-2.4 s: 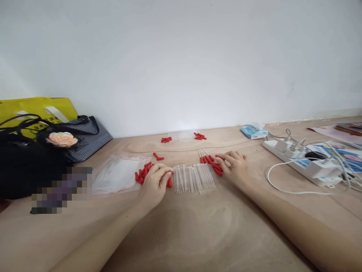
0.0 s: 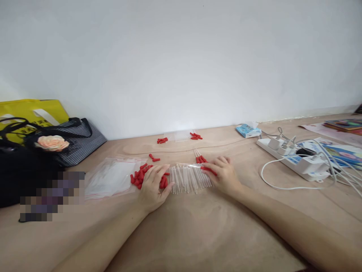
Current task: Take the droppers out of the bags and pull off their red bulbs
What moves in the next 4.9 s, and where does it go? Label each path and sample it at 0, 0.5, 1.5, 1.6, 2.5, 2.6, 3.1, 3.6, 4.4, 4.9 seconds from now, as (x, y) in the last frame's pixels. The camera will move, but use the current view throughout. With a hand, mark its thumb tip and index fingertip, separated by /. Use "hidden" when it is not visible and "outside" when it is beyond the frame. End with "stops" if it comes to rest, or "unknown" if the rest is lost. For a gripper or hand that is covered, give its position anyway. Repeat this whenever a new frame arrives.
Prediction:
clear glass dropper tube: (194, 166) (186, 186) (186, 191) (186, 191) (186, 159) (187, 158) (185, 167) hidden hidden hidden
red rubber bulb: (206, 169) (192, 187) (192, 191) (192, 191) (219, 159) (220, 159) hidden hidden hidden hidden
clear glass dropper tube: hidden hidden hidden hidden hidden hidden hidden hidden (199, 153) (194, 160)
left hand: (171, 182)/(170, 167) (185, 189)/(187, 185) (181, 190)/(184, 191) (180, 189)/(184, 190) (188, 163)/(188, 167) (187, 165)/(187, 169) (181, 170)/(181, 163) (182, 171)/(180, 165) (166, 177)/(168, 176) (172, 178)/(173, 169)
right hand: (204, 169)/(202, 165) (195, 188)/(191, 186) (199, 190)/(195, 191) (200, 190)/(194, 190) (218, 158)/(221, 162) (218, 158)/(220, 162) (219, 158)/(220, 162) (220, 157)/(220, 162) (200, 153)/(203, 152) (209, 166)/(212, 167)

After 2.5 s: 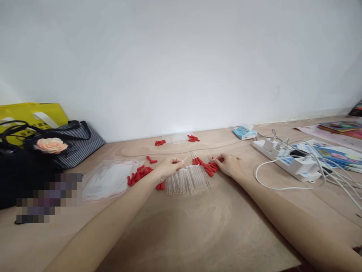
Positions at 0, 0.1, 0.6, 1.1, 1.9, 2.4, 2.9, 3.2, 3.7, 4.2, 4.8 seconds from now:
clear glass dropper tube: (183, 161) (184, 160) (181, 169) hidden hidden hidden hidden hidden hidden hidden hidden
clear glass dropper tube: hidden hidden hidden hidden (196, 155) (191, 161) (186, 183) (185, 184) (184, 187) hidden hidden
red rubber bulb: hidden hidden hidden hidden (201, 162) (204, 166) (193, 183) (191, 185) (191, 187) (202, 170) (195, 180)
clear zip bag: (107, 179) (107, 179) (107, 179) (107, 179) (107, 179) (107, 179) (107, 179) (107, 179) (107, 179) (107, 179) (99, 179)
left hand: (184, 164)/(184, 168) (183, 167)/(183, 170) (178, 172)/(178, 165) (178, 173)/(176, 167) (163, 178)/(165, 178) (168, 179)/(169, 170) (184, 183)/(187, 181) (184, 185)/(186, 184) (182, 186)/(184, 187) (164, 172)/(166, 173) (144, 167)/(141, 165)
right hand: (214, 159)/(217, 163) (214, 159)/(217, 163) (215, 159)/(216, 163) (216, 158)/(217, 163) (197, 154)/(200, 153) (205, 167)/(207, 169) (196, 183)/(196, 183) (193, 186)/(192, 184) (196, 188)/(194, 189) (199, 171)/(201, 169) (205, 167)/(205, 169)

